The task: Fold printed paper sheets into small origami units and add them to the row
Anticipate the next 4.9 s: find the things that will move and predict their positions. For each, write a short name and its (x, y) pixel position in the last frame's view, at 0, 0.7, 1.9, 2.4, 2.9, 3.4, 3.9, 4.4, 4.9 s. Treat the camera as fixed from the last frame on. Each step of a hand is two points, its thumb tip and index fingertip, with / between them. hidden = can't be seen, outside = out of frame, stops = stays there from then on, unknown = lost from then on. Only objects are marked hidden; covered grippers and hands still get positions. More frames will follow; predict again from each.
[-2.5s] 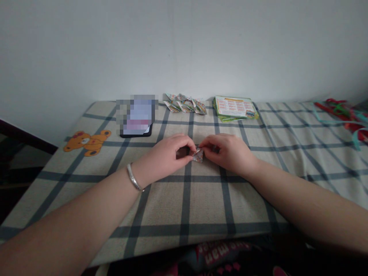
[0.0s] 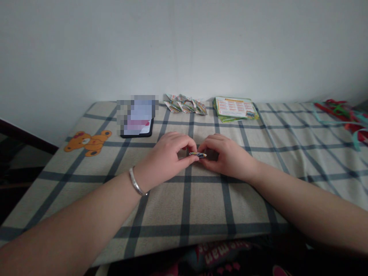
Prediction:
folded printed paper: (198, 155) (199, 154) (199, 146) (200, 150) stops
right hand: (200, 161)/(200, 156) (202, 158)/(202, 156) (199, 153)/(204, 153) (199, 155)/(208, 159) (200, 155)/(204, 157) (202, 155)/(202, 154) (204, 156)/(200, 154) stops

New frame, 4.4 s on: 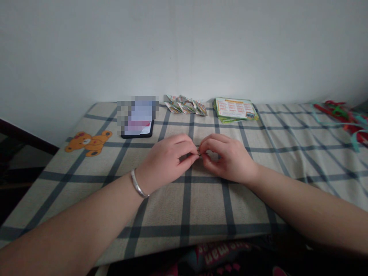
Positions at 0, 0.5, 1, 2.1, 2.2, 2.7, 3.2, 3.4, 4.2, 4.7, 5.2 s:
folded printed paper: (199, 153) (199, 152) (199, 149) (199, 147) (199, 147) (199, 145) (199, 151) (199, 150) (200, 150) (199, 149) (198, 147)
left hand: (195, 154)/(194, 159) (195, 153)/(196, 157) (192, 151)/(194, 153) (187, 146)/(191, 142) (187, 145)/(191, 142) (189, 144)/(191, 141) (193, 148)/(193, 143) (194, 150)/(194, 145) (195, 152)/(195, 147) (195, 151)/(195, 146) (191, 149)/(193, 144)
right hand: (205, 157)/(202, 157) (205, 158)/(202, 157) (209, 154)/(205, 153) (210, 146)/(209, 135) (210, 145)/(210, 135) (212, 142)/(206, 139) (206, 152)/(199, 148) (202, 153)/(199, 149) (202, 152)/(202, 152) (203, 151)/(202, 152) (204, 148)/(202, 147)

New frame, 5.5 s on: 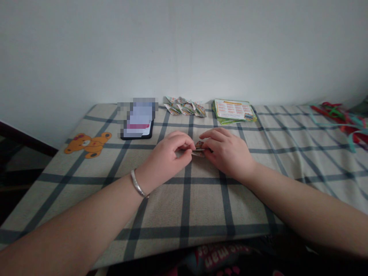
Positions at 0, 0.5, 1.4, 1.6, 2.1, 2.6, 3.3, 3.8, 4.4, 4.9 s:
left hand: (189, 150)/(194, 150) (189, 151)/(196, 155) (184, 146)/(191, 152) (186, 148)/(190, 153) (188, 154)/(187, 152) (190, 152)/(187, 150) (192, 148)/(187, 146) (190, 149)/(185, 147) (193, 151)/(192, 143) (194, 152)/(192, 153)
right hand: (204, 149)/(202, 148) (206, 150)/(205, 150) (200, 154)/(204, 149) (200, 157)/(207, 150) (206, 151)/(207, 150) (207, 151)/(207, 151) (205, 151)/(207, 150) (202, 150)/(208, 152) (203, 151)/(207, 150) (199, 153)/(199, 147)

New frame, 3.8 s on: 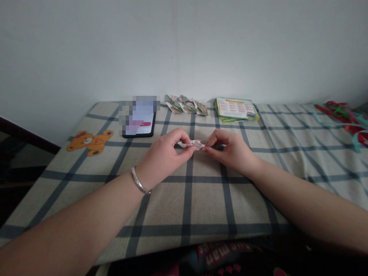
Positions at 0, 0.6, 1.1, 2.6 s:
folded printed paper: (197, 144) (196, 145) (198, 147) (199, 152)
left hand: (193, 147)/(187, 145) (195, 149)/(194, 141) (196, 150)/(194, 151) (197, 155)/(189, 160)
right hand: (204, 148)/(210, 150) (205, 149)/(209, 148) (202, 151)/(202, 145) (200, 155)/(205, 157)

